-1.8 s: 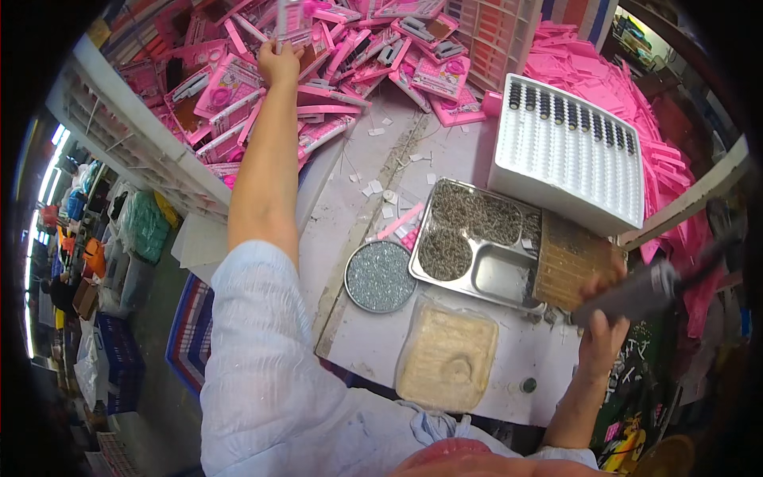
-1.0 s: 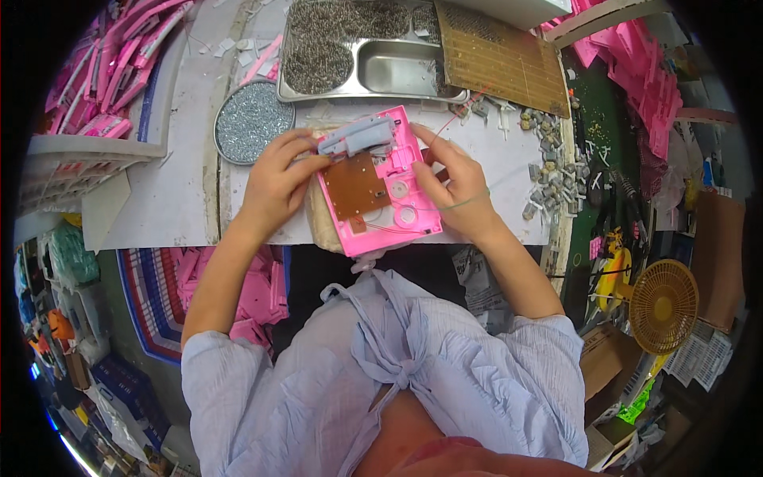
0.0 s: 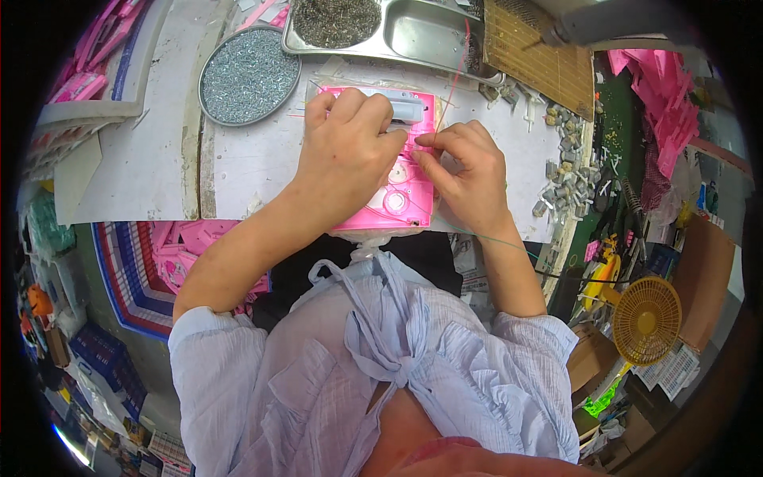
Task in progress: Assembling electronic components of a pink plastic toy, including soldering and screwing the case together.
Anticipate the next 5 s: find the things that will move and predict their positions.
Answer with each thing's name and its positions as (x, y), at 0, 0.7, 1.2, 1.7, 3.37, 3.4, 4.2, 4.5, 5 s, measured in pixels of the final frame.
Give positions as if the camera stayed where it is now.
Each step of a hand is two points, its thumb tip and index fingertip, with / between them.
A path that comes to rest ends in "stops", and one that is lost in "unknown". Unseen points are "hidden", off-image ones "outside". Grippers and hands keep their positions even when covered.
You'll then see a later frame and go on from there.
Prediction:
left hand: (392, 152)/(395, 138) (380, 162)/(386, 142) (378, 167)/(378, 154) (378, 171)/(376, 159) (381, 255)/(398, 237) (372, 252)/(387, 234) (322, 242)/(326, 224) (326, 238)/(323, 228) (327, 247)/(327, 235)
right hand: (418, 154)/(425, 146) (407, 151)/(409, 141) (410, 153)/(407, 144) (413, 150)/(419, 151) (419, 232)/(406, 194) (409, 233)/(397, 195) (340, 236)/(340, 216) (464, 119)/(463, 101) unknown

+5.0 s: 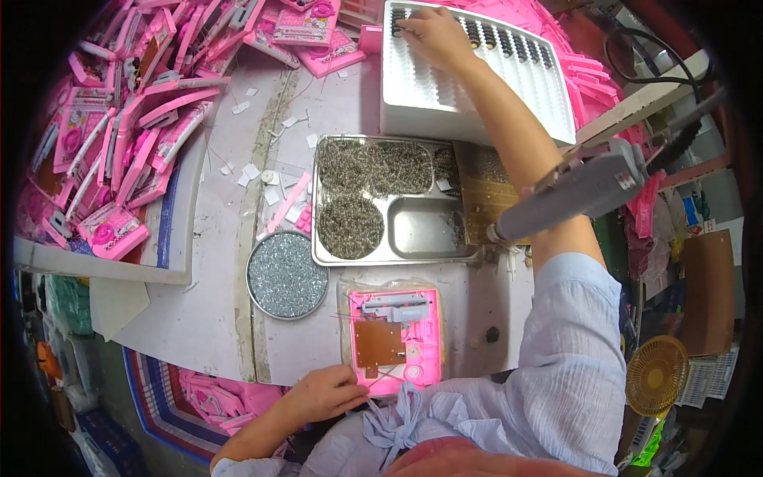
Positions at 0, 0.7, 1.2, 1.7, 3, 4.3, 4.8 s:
small round black speaker: (399, 26) (411, 205) (413, 370) stops
white plastic button piece: hidden hidden hidden hidden (519, 295) (450, 382) (489, 376)
left hand: (364, 401)/(364, 393) (361, 395)/(360, 387) (360, 393)/(361, 384) (354, 397)/(357, 386) (420, 215)/(418, 205) (409, 373)/(415, 356) (425, 345)/(426, 336)
right hand: (408, 34)/(406, 27) (504, 257)/(506, 240) (422, 370)/(420, 364) (510, 282)/(508, 270) (500, 297)/(502, 287) (431, 382)/(427, 370) (490, 385)/(480, 363)

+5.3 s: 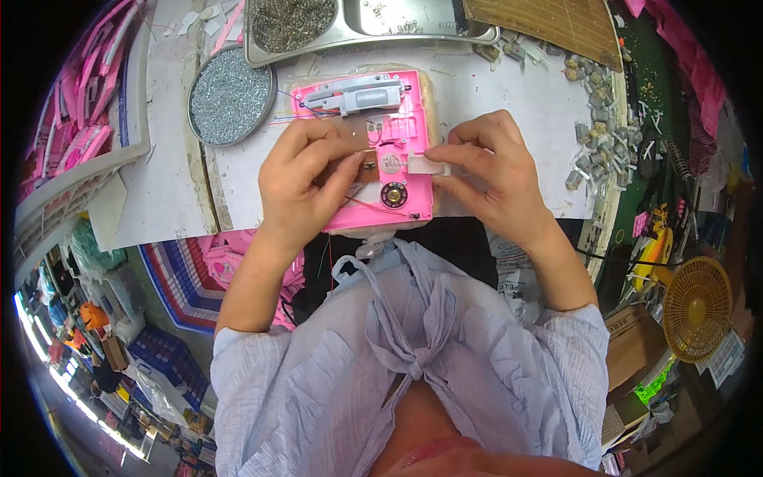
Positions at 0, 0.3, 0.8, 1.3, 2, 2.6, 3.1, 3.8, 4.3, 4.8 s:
white plastic button piece: (424, 165) (399, 163) (393, 164) (406, 165) stops
grey plastic button piece: hidden hidden hidden (578, 175) (492, 165) (548, 170) (537, 165) (544, 164) (523, 157) (434, 189)
left hand: (355, 155)/(354, 143) (356, 157)/(354, 148) (373, 182)/(379, 166) (372, 188)/(393, 170) (468, 172)/(468, 158) (538, 69)/(533, 54) outside outside (444, 192)/(455, 181) (410, 215)/(408, 183)
right hand: (445, 180)/(437, 154) (430, 179)/(416, 162) (415, 175)/(404, 155) (568, 176)/(580, 169) (477, 177)/(483, 134) (557, 183)/(544, 151) (546, 180)/(534, 147) (539, 183)/(545, 150) (524, 162)/(520, 138) (440, 212)/(430, 164)

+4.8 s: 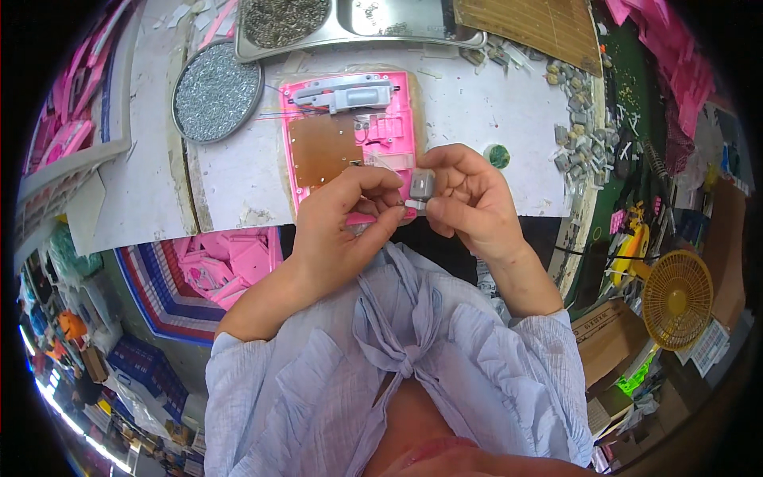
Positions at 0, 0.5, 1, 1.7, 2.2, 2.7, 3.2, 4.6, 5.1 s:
grey plastic button piece: (421, 186) (417, 199) (409, 214) (433, 141) (394, 126) hidden hidden (394, 125) (394, 125)
black soldering iron: hidden hidden hidden hidden hidden hidden hidden (667, 199) (585, 195)
left hand: (397, 212)/(395, 181) (391, 213)/(389, 192) (384, 217)/(381, 200) (314, 131)/(302, 114) (315, 163)/(309, 159) (322, 172)/(317, 164) (276, 181)/(272, 169) (354, 124)/(347, 115) (373, 139)/(374, 129)
right hand: (427, 209)/(417, 162) (419, 200)/(417, 154) (411, 225)/(409, 203) (431, 159)/(432, 131) (407, 135)/(405, 114) (338, 155)/(326, 141) (331, 155)/(330, 143) (660, 184)/(657, 185) (570, 203)/(580, 188)

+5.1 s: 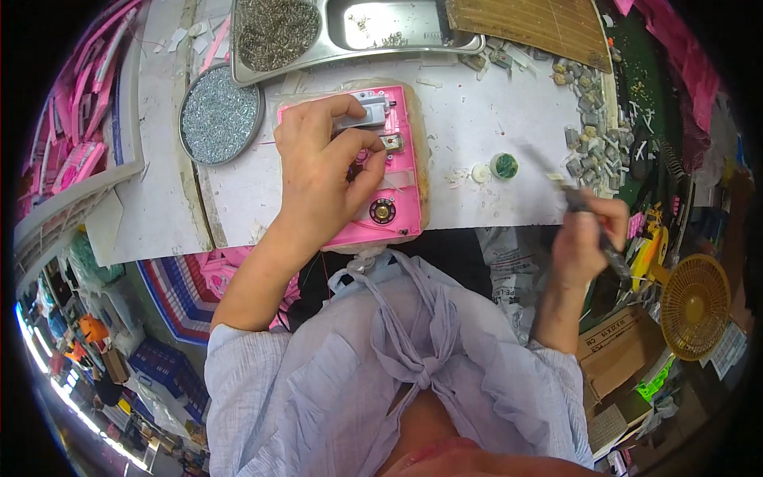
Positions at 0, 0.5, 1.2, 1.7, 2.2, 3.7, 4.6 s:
black soldering iron: (587, 215) (504, 206) (500, 206) (516, 195) (514, 193) (511, 188) (481, 198)
left hand: (374, 156)/(373, 147) (375, 160)/(375, 148) (377, 159)/(375, 147) (367, 162)/(369, 141) (312, 160)/(309, 133) (380, 149)/(376, 139) (380, 148)/(378, 136)
right hand: (581, 213)/(592, 197) (481, 203)/(491, 180) (476, 203)/(485, 182) (498, 197)/(508, 171) (498, 195)/(509, 170) (484, 182)/(496, 155) (460, 193)/(469, 169)

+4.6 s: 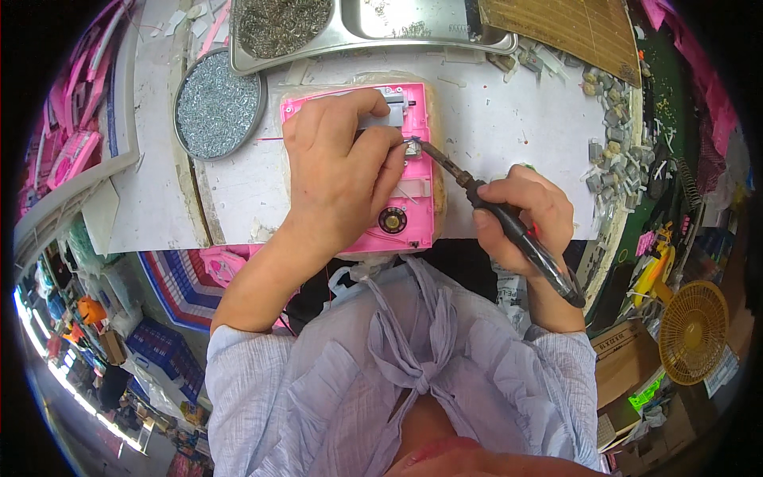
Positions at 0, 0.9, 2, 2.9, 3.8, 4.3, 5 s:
black soldering iron: (501, 217) (519, 217) (508, 228) (516, 229) (529, 228) (529, 219) (406, 105)
left hand: (394, 151)/(393, 139) (393, 155)/(391, 143) (395, 172)/(397, 158) (404, 169)/(403, 153) (399, 171)/(396, 155) (303, 161)/(293, 130) (359, 142)/(352, 131)
right hand: (478, 208)/(491, 184) (492, 214)/(509, 191) (486, 226)/(500, 203) (491, 226)/(506, 205) (502, 222)/(519, 201) (509, 215)/(524, 192) (365, 138)/(366, 58)

